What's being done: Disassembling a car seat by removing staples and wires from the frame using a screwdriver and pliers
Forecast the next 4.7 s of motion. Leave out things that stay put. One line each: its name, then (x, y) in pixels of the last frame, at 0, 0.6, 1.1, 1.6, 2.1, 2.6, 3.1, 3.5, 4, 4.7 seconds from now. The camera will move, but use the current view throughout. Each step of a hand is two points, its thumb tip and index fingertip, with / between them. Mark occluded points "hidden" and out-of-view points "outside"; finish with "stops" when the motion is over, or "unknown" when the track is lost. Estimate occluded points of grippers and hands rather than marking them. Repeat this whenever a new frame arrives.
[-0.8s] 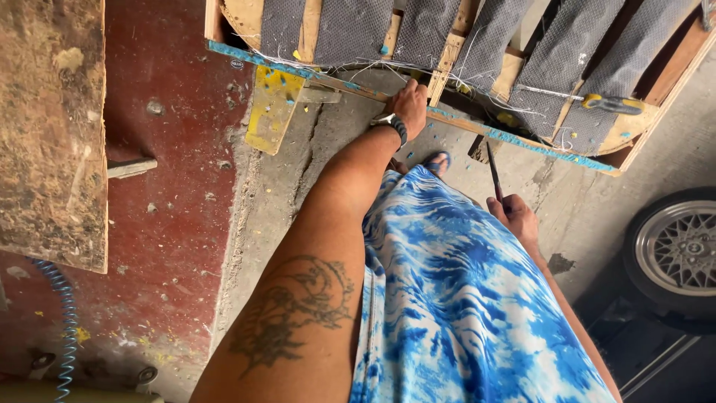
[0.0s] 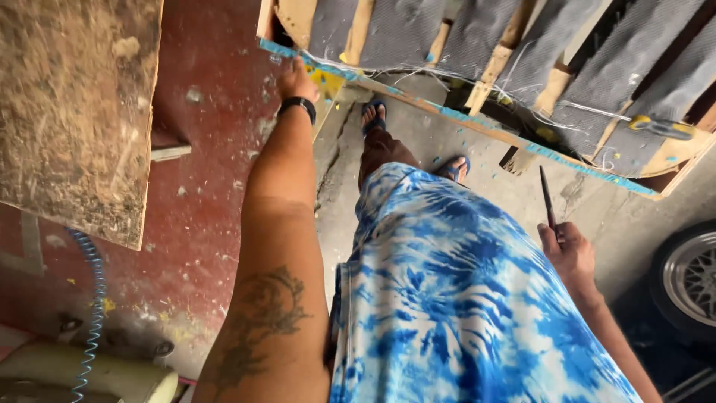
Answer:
long dark metal scissors: (549, 206) (488, 175) (487, 175) (485, 171) (481, 175) (470, 166) (464, 172) (470, 174) (469, 169) (466, 175)
left hand: (295, 56)/(310, 75) (300, 61)/(306, 69) (295, 56)/(300, 68) (296, 53)/(298, 72) (279, 56)/(284, 55) (281, 62)/(279, 63) (275, 61)/(288, 53) (276, 52)/(272, 66) (281, 61)/(282, 55) (261, 32)/(268, 45)
right hand: (543, 227)/(550, 238) (482, 196)/(497, 204) (479, 195)/(493, 204) (476, 193)/(491, 202) (474, 194)/(486, 205) (464, 186)/(475, 197) (459, 194)/(476, 204) (463, 192)/(475, 204) (462, 189)/(475, 198) (460, 195)/(472, 208)

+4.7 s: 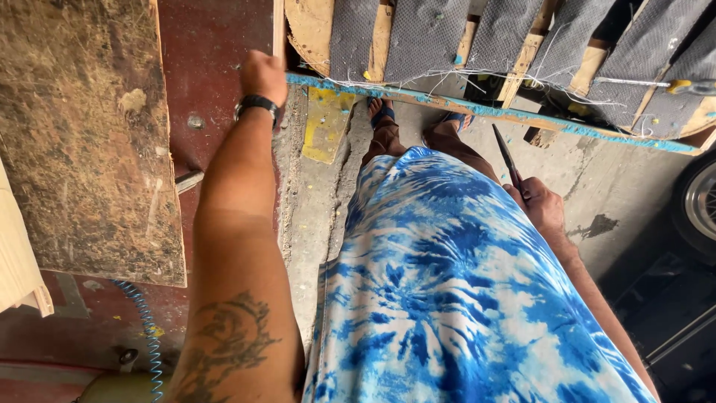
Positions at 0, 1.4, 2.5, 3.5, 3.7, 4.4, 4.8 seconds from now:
long dark metal scissors: (510, 165) (497, 163) (488, 163) (497, 167) stops
left hand: (267, 61)/(278, 74) (377, 95)/(376, 95) (389, 112)/(384, 97) (278, 77)/(278, 70) (327, 87)/(325, 85) (322, 75)/(324, 81) (343, 90)/(341, 91)
right hand: (508, 187)/(521, 196) (499, 182)/(516, 190) (494, 183)/(504, 187) (499, 185)/(512, 192) (500, 186)/(514, 196) (497, 187)/(516, 197) (496, 187)/(509, 193)

